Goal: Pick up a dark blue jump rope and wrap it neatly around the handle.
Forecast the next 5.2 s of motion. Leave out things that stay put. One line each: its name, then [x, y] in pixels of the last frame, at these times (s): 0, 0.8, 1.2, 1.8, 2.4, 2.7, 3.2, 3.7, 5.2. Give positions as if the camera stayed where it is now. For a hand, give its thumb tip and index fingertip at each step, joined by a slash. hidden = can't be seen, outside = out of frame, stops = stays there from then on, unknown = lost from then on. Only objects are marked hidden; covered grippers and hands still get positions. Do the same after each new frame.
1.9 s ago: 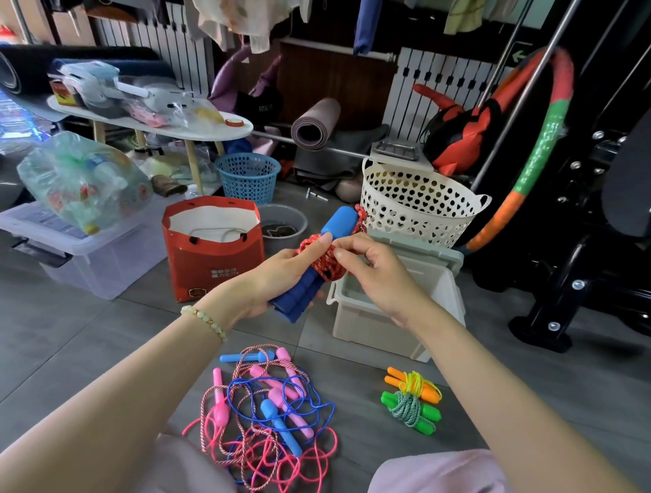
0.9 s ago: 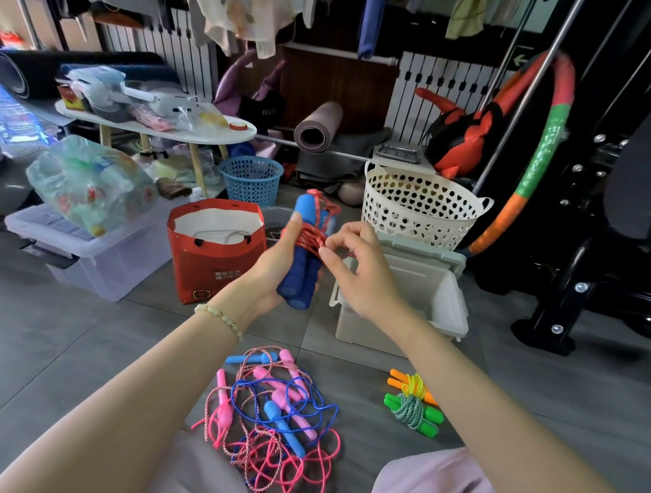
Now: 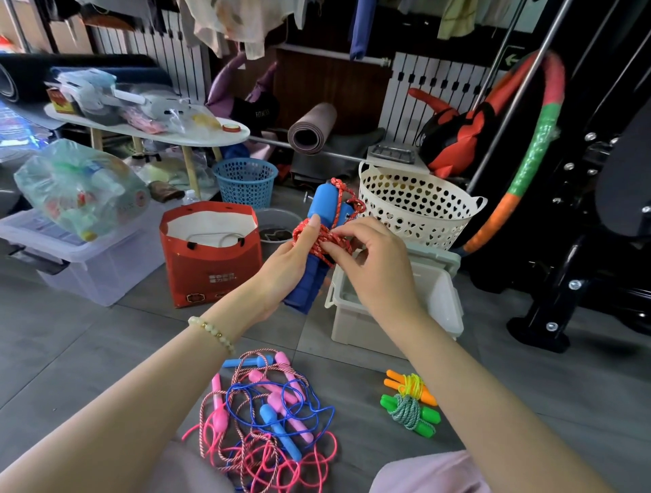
dark blue jump rope with red cord: [321, 243] [315, 249] [307, 250] [308, 251] [317, 260] [315, 264] [310, 262] [284, 242] [446, 385]
left hand: [318, 215]/[339, 242] [318, 218]/[337, 241] [307, 220]/[327, 249] [304, 219]/[329, 250] [313, 222]/[339, 258] [310, 226]/[336, 260] [316, 230]/[331, 265] [278, 217]/[302, 240] [353, 361]/[345, 337]
right hand: [325, 239]/[329, 234] [327, 235]/[328, 231] [301, 260]/[310, 249] [312, 254]/[308, 253] [327, 235]/[323, 230] [328, 242]/[329, 242] [318, 243]/[321, 253] [308, 240]/[304, 248] [466, 381]/[474, 386]

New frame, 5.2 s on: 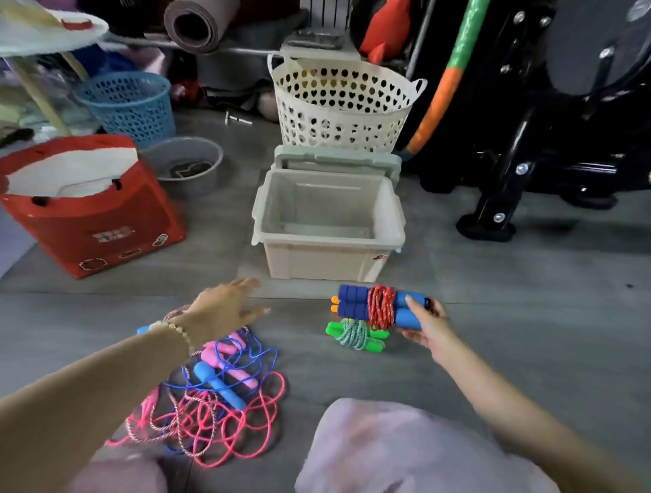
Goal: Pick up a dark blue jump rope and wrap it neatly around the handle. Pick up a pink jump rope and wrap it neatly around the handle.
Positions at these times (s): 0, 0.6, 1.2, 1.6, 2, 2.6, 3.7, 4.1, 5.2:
dark blue jump rope with red cord: [380, 307] [349, 358] stops
pink jump rope with striped braided cord: [230, 346] [230, 346] [230, 346] [222, 322] [203, 330] [154, 236] [101, 192] [158, 261] [79, 221]
pink jump rope with neon pink cord: [212, 417] [212, 417] [212, 417] [212, 417] [212, 417] [212, 417] [212, 417] [214, 363] [207, 312]
light blue jump rope with blue cord: [219, 380] [219, 380] [219, 380] [219, 380] [219, 380] [219, 380] [219, 380] [219, 380] [238, 356]
left hand: [270, 305]/[262, 279] [301, 349]/[292, 337] [211, 329]/[206, 315] [165, 352]/[161, 349] [180, 326]/[182, 335] [175, 201]/[169, 234] [119, 127]/[115, 136] [205, 238]/[207, 241] [130, 185]/[122, 210]
right hand: [404, 298]/[413, 300] [368, 353]/[375, 356] [304, 278]/[312, 275] [214, 329]/[228, 321] [190, 318]/[201, 324] [181, 194]/[179, 212] [168, 217]/[153, 247] [198, 160]/[186, 166] [109, 210]/[106, 234]

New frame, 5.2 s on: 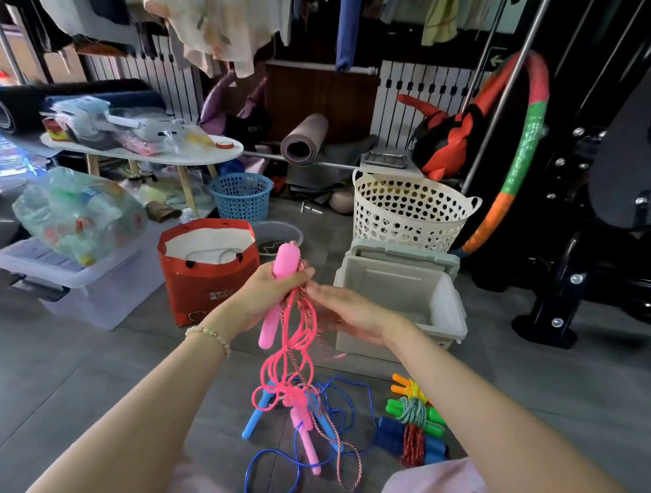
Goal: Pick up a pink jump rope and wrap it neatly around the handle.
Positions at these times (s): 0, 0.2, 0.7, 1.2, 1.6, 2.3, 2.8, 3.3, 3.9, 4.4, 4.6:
pink jump rope with striped braided cord: [280, 290] [274, 286] [260, 268] [273, 283] [279, 298] [263, 284] [265, 267] [289, 316] [254, 267] [273, 275] [255, 262]
pink jump rope with neon pink cord: [289, 371] [294, 363] [309, 349] [292, 398] [296, 403] [298, 417] [296, 397] [304, 377] [297, 414] [295, 392] [297, 397]
light blue jump rope with blue cord: [310, 419] [310, 421] [309, 421] [308, 426] [308, 426] [306, 432] [305, 429] [311, 428] [310, 434] stops
left hand: [313, 272]/[308, 287] [309, 267]/[305, 279] [290, 245]/[288, 255] [305, 257]/[303, 265] [307, 273]/[316, 280] [285, 254]/[292, 254] [289, 235]/[288, 237] [323, 313]/[327, 306] [273, 235]/[279, 234] [300, 254]/[299, 255] [276, 228]/[276, 230]
right hand: [303, 286]/[291, 300] [303, 294]/[303, 303] [340, 280]/[341, 293] [296, 330]/[283, 336] [324, 265]/[314, 266] [315, 292]/[305, 302] [303, 290]/[289, 301] [336, 258]/[327, 264] [304, 312]/[298, 318] [320, 265]/[300, 275] [299, 340]/[292, 344]

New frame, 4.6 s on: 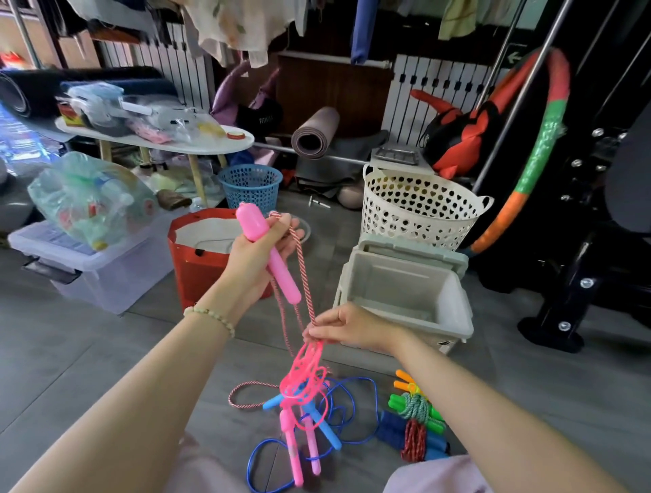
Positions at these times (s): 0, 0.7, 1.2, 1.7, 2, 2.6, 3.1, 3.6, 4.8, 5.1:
pink jump rope with striped braided cord: [269, 251] [292, 264] [282, 277] [297, 291] [285, 262] [309, 311] [321, 294] [300, 271] [350, 276] [352, 272]
pink jump rope with neon pink cord: [304, 386] [317, 370] [298, 351] [290, 375] [289, 370] [317, 406] stops
light blue jump rope with blue cord: [317, 423] [325, 421] [305, 401] [327, 432] [322, 447] [327, 450] stops
left hand: [290, 218]/[290, 220] [323, 248]/[321, 252] [310, 259]/[318, 257] [329, 291]/[312, 299] [313, 238]/[311, 245] [326, 278]/[333, 286] [333, 272]/[340, 280] [311, 238]/[322, 242] [363, 286]/[363, 291] [365, 281]/[364, 273]
right hand: [308, 331]/[301, 334] [328, 255]/[308, 264] [324, 271]/[314, 275] [346, 239]/[332, 243] [300, 307]/[289, 308] [341, 251]/[331, 256] [338, 248]/[323, 250] [298, 290]/[298, 314] [347, 243]/[357, 218] [345, 240]/[357, 215]

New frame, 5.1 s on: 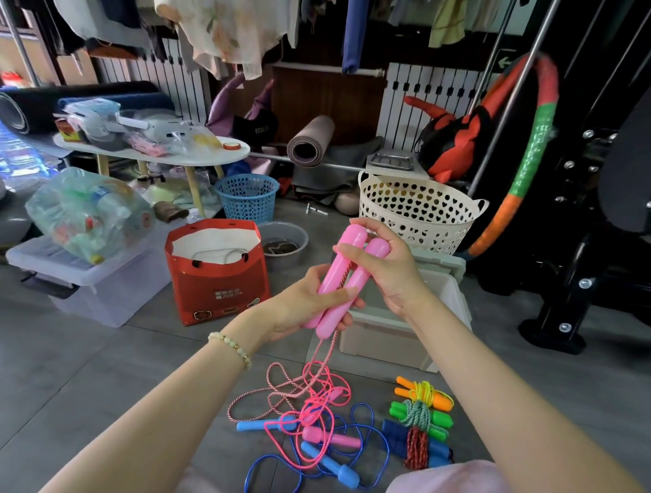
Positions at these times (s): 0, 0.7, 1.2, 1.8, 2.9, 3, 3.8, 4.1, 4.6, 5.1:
pink jump rope with striped braided cord: [345, 281] [353, 272] [355, 271] [332, 249] [338, 323] [340, 327] [339, 306] [327, 285] [325, 266] [308, 253]
left hand: [358, 290]/[357, 281] [362, 281]/[361, 289] [363, 287]/[367, 290] [339, 256]/[350, 267] [344, 333]/[326, 347] [350, 338]/[326, 349] [347, 299]/[320, 330] [332, 275]/[324, 313] [331, 250]/[325, 275] [309, 235]/[308, 258]
right hand: [337, 250]/[348, 224] [346, 240]/[359, 218] [349, 241]/[360, 218] [345, 252]/[314, 275] [333, 293]/[349, 294] [330, 301]/[350, 299] [355, 283]/[324, 279] [348, 285]/[329, 285] [329, 268]/[339, 287] [330, 285]/[318, 300]

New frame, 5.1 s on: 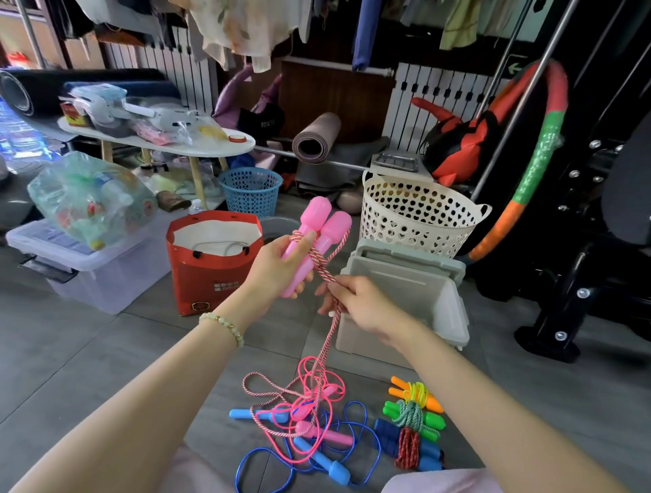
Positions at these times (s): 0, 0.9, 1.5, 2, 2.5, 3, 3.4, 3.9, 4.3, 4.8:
pink jump rope with striped braided cord: [311, 248] [319, 286] [343, 329] [341, 310] [338, 324] [331, 291] [314, 259] [291, 246] [317, 280] [328, 308]
left hand: [314, 230]/[311, 253] [329, 278]/[316, 292] [356, 331]/[320, 326] [349, 305]/[328, 314] [345, 322]/[321, 327] [338, 280]/[324, 301] [314, 242]/[316, 260] [291, 228]/[293, 256] [326, 262]/[323, 280] [337, 309]/[309, 307]
right hand: [331, 282]/[319, 296] [338, 276]/[341, 278] [340, 301]/[338, 304] [353, 268]/[336, 260] [346, 304]/[340, 294] [370, 255]/[325, 279] [315, 283]/[311, 275] [323, 285]/[327, 292] [340, 250]/[336, 268] [333, 281]/[329, 275]

